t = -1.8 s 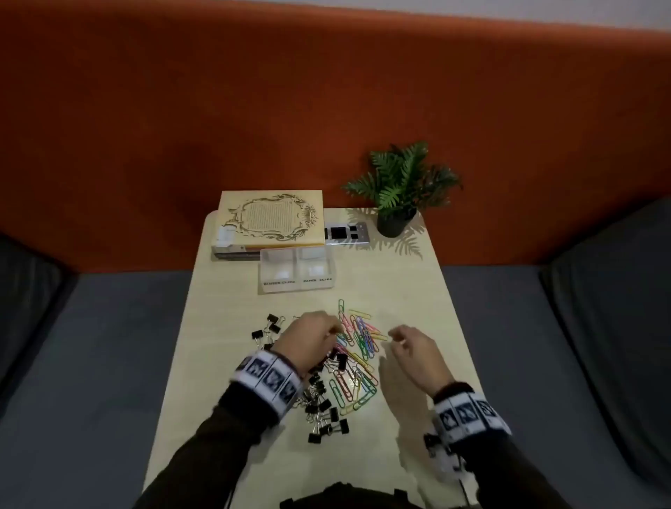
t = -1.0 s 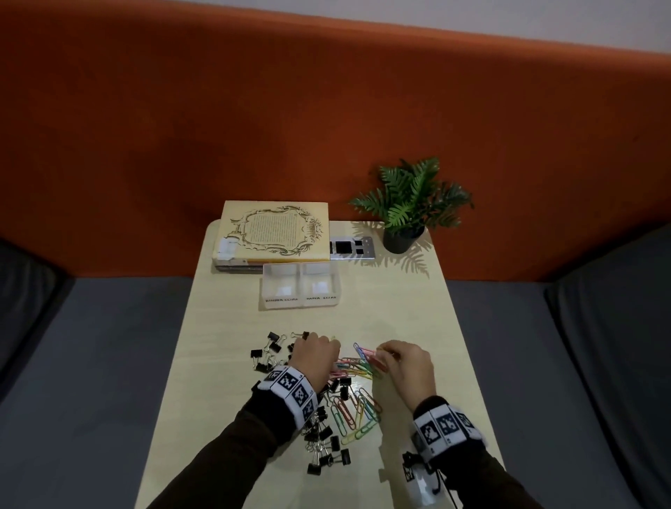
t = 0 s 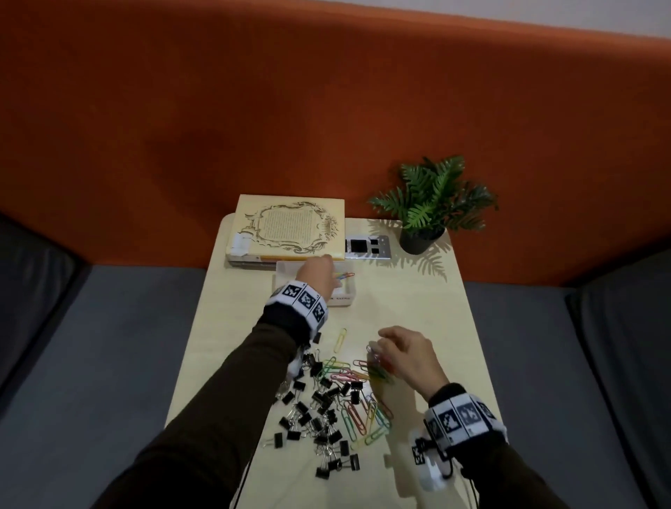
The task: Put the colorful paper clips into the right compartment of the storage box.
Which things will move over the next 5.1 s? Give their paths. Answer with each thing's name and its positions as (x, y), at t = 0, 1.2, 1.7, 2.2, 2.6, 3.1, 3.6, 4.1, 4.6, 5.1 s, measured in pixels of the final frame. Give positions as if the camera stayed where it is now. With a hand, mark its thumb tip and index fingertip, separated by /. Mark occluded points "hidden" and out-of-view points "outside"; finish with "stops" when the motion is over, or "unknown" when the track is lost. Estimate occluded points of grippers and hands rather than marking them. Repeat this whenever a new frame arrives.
bunch of pink and blue paper clips: hidden hidden hidden (376, 352) (366, 358) (350, 284) (337, 283) hidden hidden hidden
bunch of yellow paper clips: hidden (341, 338) (344, 337) (347, 344) (350, 348) (343, 363) (341, 357) (340, 282) stops
left hand: (337, 278)/(327, 270) (327, 440)/(355, 413) (302, 440)/(309, 421) (360, 363)/(340, 328) (339, 353)/(334, 348) (330, 365)/(328, 363) (340, 352)/(330, 357) (339, 267)/(326, 273) (324, 395)/(315, 358) (323, 363)/(313, 333)
right hand: (382, 341)/(378, 336) (368, 384)/(354, 353) (364, 381)/(335, 347) (380, 363)/(385, 358) (371, 362)/(374, 362) (346, 286)/(352, 291) (345, 273)/(345, 273) (382, 359)/(371, 352) (352, 347)/(326, 317) (366, 361)/(341, 324)

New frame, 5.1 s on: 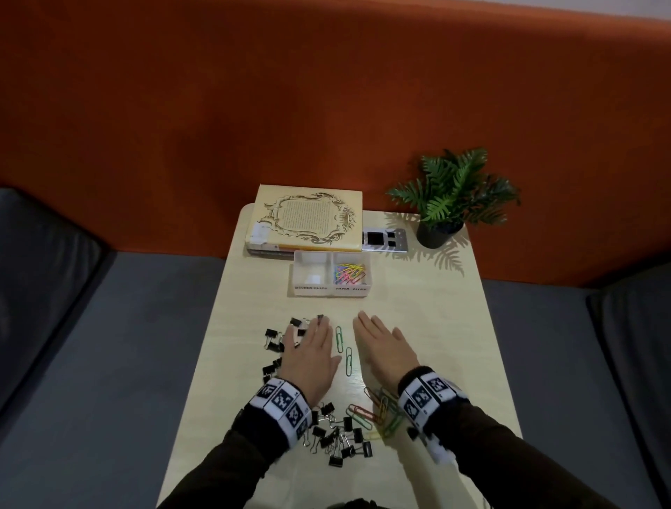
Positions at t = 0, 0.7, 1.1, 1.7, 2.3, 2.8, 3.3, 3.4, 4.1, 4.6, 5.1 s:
small bunch of mixed paper clips: hidden hidden hidden hidden (398, 355) (400, 348) (357, 264) (354, 266) hidden hidden hidden
bunch of red and yellow paper clips: hidden hidden hidden hidden (380, 348) (370, 369) (367, 367) (367, 367) hidden hidden hidden
green paper clips: hidden hidden hidden hidden hidden hidden hidden hidden (347, 376) (369, 373) (367, 371)
left hand: (338, 352)/(329, 322) (329, 474)/(346, 458) (336, 433)/(348, 417) (325, 345)/(335, 334) (377, 368)/(374, 328) (358, 363)/(352, 355) (362, 364)/(362, 362) (365, 363)/(363, 361) (355, 286)/(352, 279) (352, 374)/(354, 369) (346, 373)/(350, 366)
right hand: (381, 352)/(357, 315) (418, 420)/(368, 395) (401, 455)/(381, 413) (347, 371)/(341, 341) (391, 377)/(397, 341) (410, 348)/(404, 345) (362, 265)/(358, 269) (359, 270)/(356, 274) (419, 352)/(419, 345) (400, 385)/(391, 371) (406, 382)/(398, 382)

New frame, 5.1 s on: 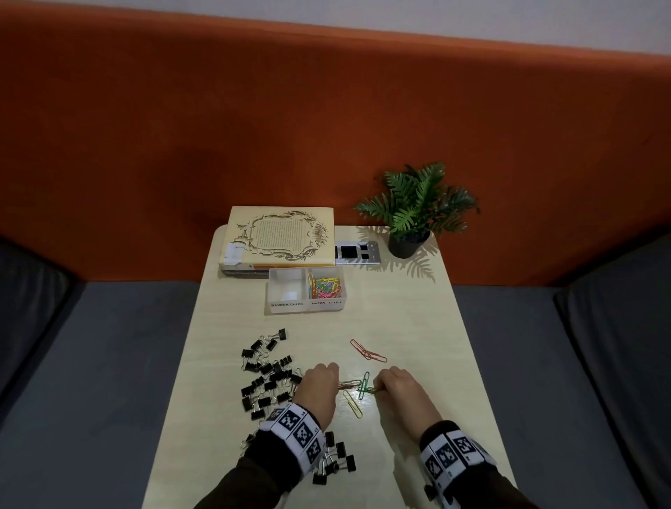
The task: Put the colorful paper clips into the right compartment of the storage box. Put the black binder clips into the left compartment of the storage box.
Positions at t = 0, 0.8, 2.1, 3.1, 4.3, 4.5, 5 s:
green paper clips: (366, 387) (371, 366) hidden hidden hidden hidden hidden
red paper clips: (368, 352) (368, 352) (383, 385) (374, 384) hidden hidden hidden
left hand: (327, 388)/(331, 380) (322, 272)/(320, 280) (341, 392)/(341, 395) (325, 282)/(321, 283) (274, 398)/(251, 361) (271, 391)/(262, 363) (271, 388)/(267, 380)
right hand: (386, 392)/(378, 392) (384, 370)/(383, 372) (393, 377)/(379, 371) (385, 394)/(381, 392) (280, 400)/(273, 352) (279, 398)/(275, 364) (288, 381)/(286, 372)

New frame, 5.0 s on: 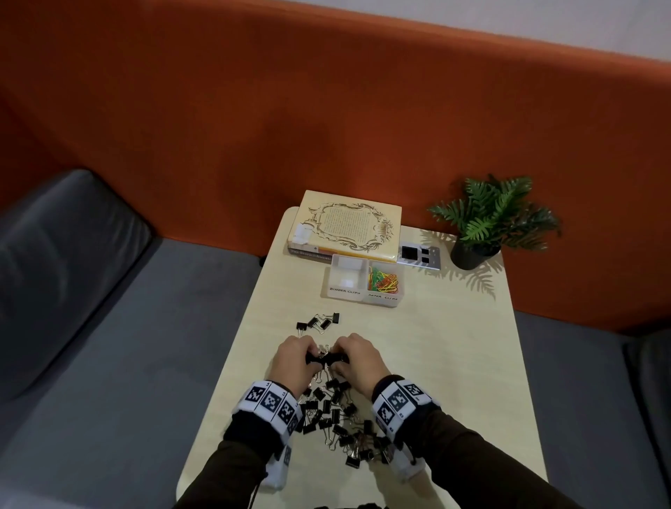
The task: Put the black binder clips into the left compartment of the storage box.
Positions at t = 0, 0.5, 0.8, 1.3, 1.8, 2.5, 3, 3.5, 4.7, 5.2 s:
bunch of black binder clips: (334, 358) (357, 303) (348, 272) (354, 276) hidden hidden hidden hidden hidden hidden
bunch of black binder clips: (313, 359) (307, 362) (305, 365) (335, 259) (341, 277) (341, 277) (341, 277) (341, 277) hidden hidden
bunch of black binder clips: hidden hidden hidden hidden hidden (340, 380) (354, 379) (362, 380) (362, 270) hidden
bunch of black binder clips: hidden hidden hidden hidden hidden (316, 387) (330, 374) (331, 369) (331, 300) hidden
left hand: (319, 365)/(317, 357) (319, 365)/(314, 362) (314, 369)/(313, 365) (346, 266)/(344, 261) (312, 288)/(315, 291) (319, 409)/(324, 372) (336, 375)/(337, 375) (335, 373)/(334, 364) (335, 300)/(331, 294) (302, 437)/(305, 380)
right hand: (336, 362)/(335, 354) (355, 302)/(353, 299) (351, 268)/(347, 267) (365, 329)/(363, 319) (360, 368)/(362, 349) (344, 391)/(333, 366) (360, 386)/(351, 372) (366, 387)/(357, 384) (357, 274)/(354, 272) (344, 327)/(324, 304)

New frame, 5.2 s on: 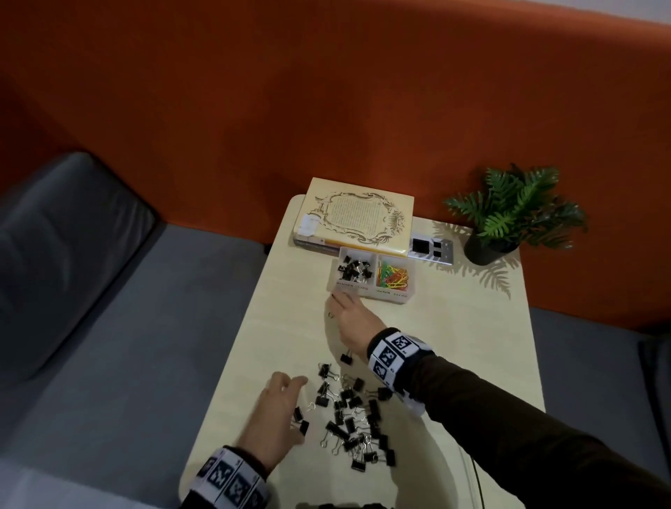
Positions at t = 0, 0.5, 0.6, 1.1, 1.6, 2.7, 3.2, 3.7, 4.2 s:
bunch of black binder clips: hidden (346, 370) (349, 375) (361, 394) (372, 373) hidden hidden hidden hidden
bunch of black binder clips: hidden (330, 386) (331, 382) (335, 381) (336, 383) (364, 265) hidden hidden hidden
bunch of black binder clips: hidden hidden hidden hidden hidden hidden hidden (343, 396) (343, 381)
left hand: (306, 436)/(310, 377) (339, 406)/(341, 358) (337, 401)/(339, 366) (341, 391)/(340, 378) (339, 391)/(343, 383) (356, 258)/(363, 255) (351, 324)/(359, 315) (343, 406)/(352, 371) (335, 385)/(348, 376)
right hand: (351, 324)/(330, 299) (351, 385)/(336, 351) (354, 385)/(341, 361) (354, 410)/(354, 384) (369, 381)/(362, 380) (374, 348)/(371, 342) (374, 376)/(354, 341) (365, 415)/(356, 379) (369, 398)/(366, 383)

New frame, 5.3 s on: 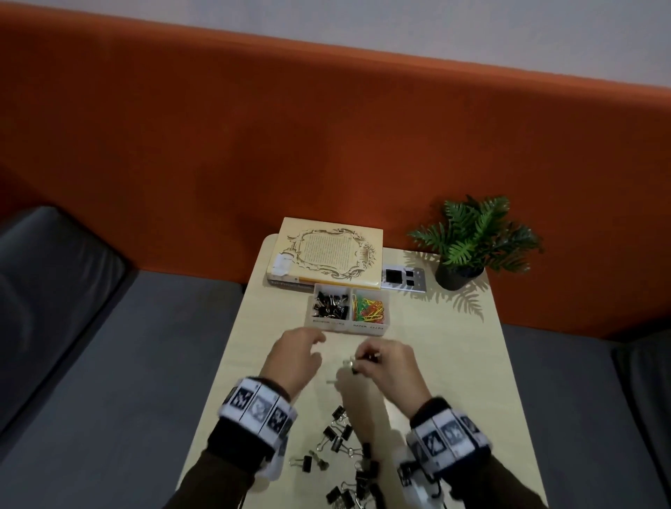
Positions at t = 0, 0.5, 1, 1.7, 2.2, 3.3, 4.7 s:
bunch of black binder clips: (360, 363) (332, 311) hidden hidden hidden hidden hidden
bunch of black binder clips: hidden hidden (343, 443) (322, 436) (318, 435) (335, 299) hidden
bunch of black binder clips: hidden hidden (361, 475) (367, 428) (336, 303) hidden hidden
bunch of black binder clips: hidden hidden hidden (326, 492) (326, 492) (326, 492) (325, 393)
bunch of black binder clips: hidden hidden hidden hidden hidden (373, 447) (360, 448)
left hand: (318, 347)/(328, 331) (311, 486)/(321, 413) (329, 464)/(354, 423) (328, 439)/(329, 428) (326, 442)/(325, 433) (355, 353)/(354, 315) (332, 402)/(334, 391)
right hand: (356, 369)/(354, 367) (334, 319)/(329, 305) outside/(345, 466) (368, 434)/(363, 432) (338, 304)/(334, 307) (369, 459)/(375, 403) (361, 455)/(359, 437)

